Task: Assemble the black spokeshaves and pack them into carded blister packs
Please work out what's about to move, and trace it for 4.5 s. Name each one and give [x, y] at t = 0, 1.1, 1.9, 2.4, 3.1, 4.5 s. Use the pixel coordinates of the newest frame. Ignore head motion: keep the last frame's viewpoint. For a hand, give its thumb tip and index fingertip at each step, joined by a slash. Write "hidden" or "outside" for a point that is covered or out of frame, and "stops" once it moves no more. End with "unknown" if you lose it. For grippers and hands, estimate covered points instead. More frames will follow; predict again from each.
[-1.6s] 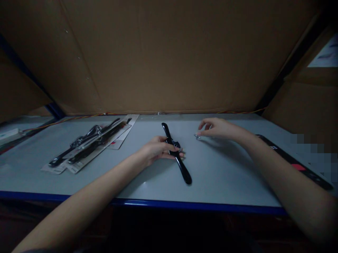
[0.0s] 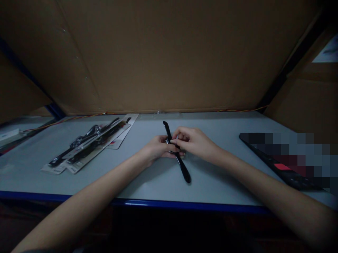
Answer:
right hand: [173, 143]/[174, 143] [172, 140]/[176, 142] [173, 139]/[173, 138] [175, 141]/[168, 137] [176, 140]/[170, 136] [176, 133]/[176, 146]

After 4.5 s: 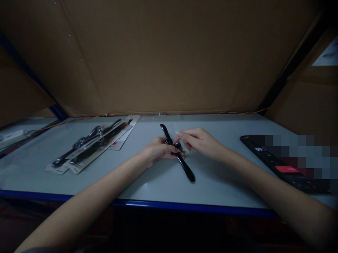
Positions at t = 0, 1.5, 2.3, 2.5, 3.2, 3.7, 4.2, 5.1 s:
black spokeshave: [176, 152] [177, 152] [176, 151] [176, 151] [176, 150] [176, 152] [176, 151] [164, 146]
clear plastic blister shell: [170, 118] [170, 118] [170, 118] [170, 118] [170, 118] [170, 118] [170, 118] [159, 114]
left hand: [180, 152]/[179, 146] [180, 151]/[181, 145] [179, 151]/[179, 144] [178, 150]/[179, 144] [178, 150]/[179, 144] [180, 152]/[180, 145] [179, 149]/[180, 143] [167, 134]/[173, 140]
right hand: [177, 135]/[177, 148] [175, 139]/[183, 148] [176, 138]/[180, 146] [174, 141]/[180, 150] [176, 142]/[176, 150] [176, 144]/[175, 142] [174, 134]/[179, 137] [165, 113]/[165, 111]

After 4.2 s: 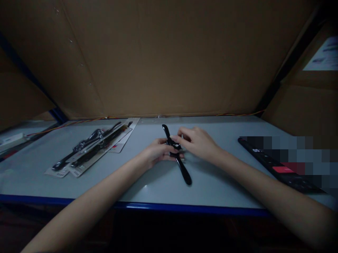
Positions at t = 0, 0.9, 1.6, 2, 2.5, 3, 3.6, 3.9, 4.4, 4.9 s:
black spokeshave: [176, 153] [164, 148] [168, 143] [163, 129] [166, 137] [172, 153] [181, 161] [169, 125] [185, 146] [179, 135]
clear plastic blister shell: [169, 121] [158, 117] [167, 150] [160, 129] [170, 122] [172, 157] [177, 173] [170, 120] [188, 148] [180, 136]
left hand: [179, 151]/[180, 145] [167, 136]/[172, 142] [168, 131]/[174, 133] [169, 135]/[166, 124] [164, 123]/[170, 127] [161, 120]/[178, 141] [184, 165]/[188, 149] [174, 138]/[171, 118] [170, 142]/[177, 128] [136, 156]/[126, 150]
right hand: [173, 136]/[178, 139] [164, 115]/[164, 114] [185, 133]/[165, 126] [182, 129]/[174, 115] [178, 125]/[174, 126] [183, 140]/[173, 141] [174, 135]/[172, 137] [207, 101]/[193, 103] [179, 143]/[170, 135] [176, 137]/[179, 124]

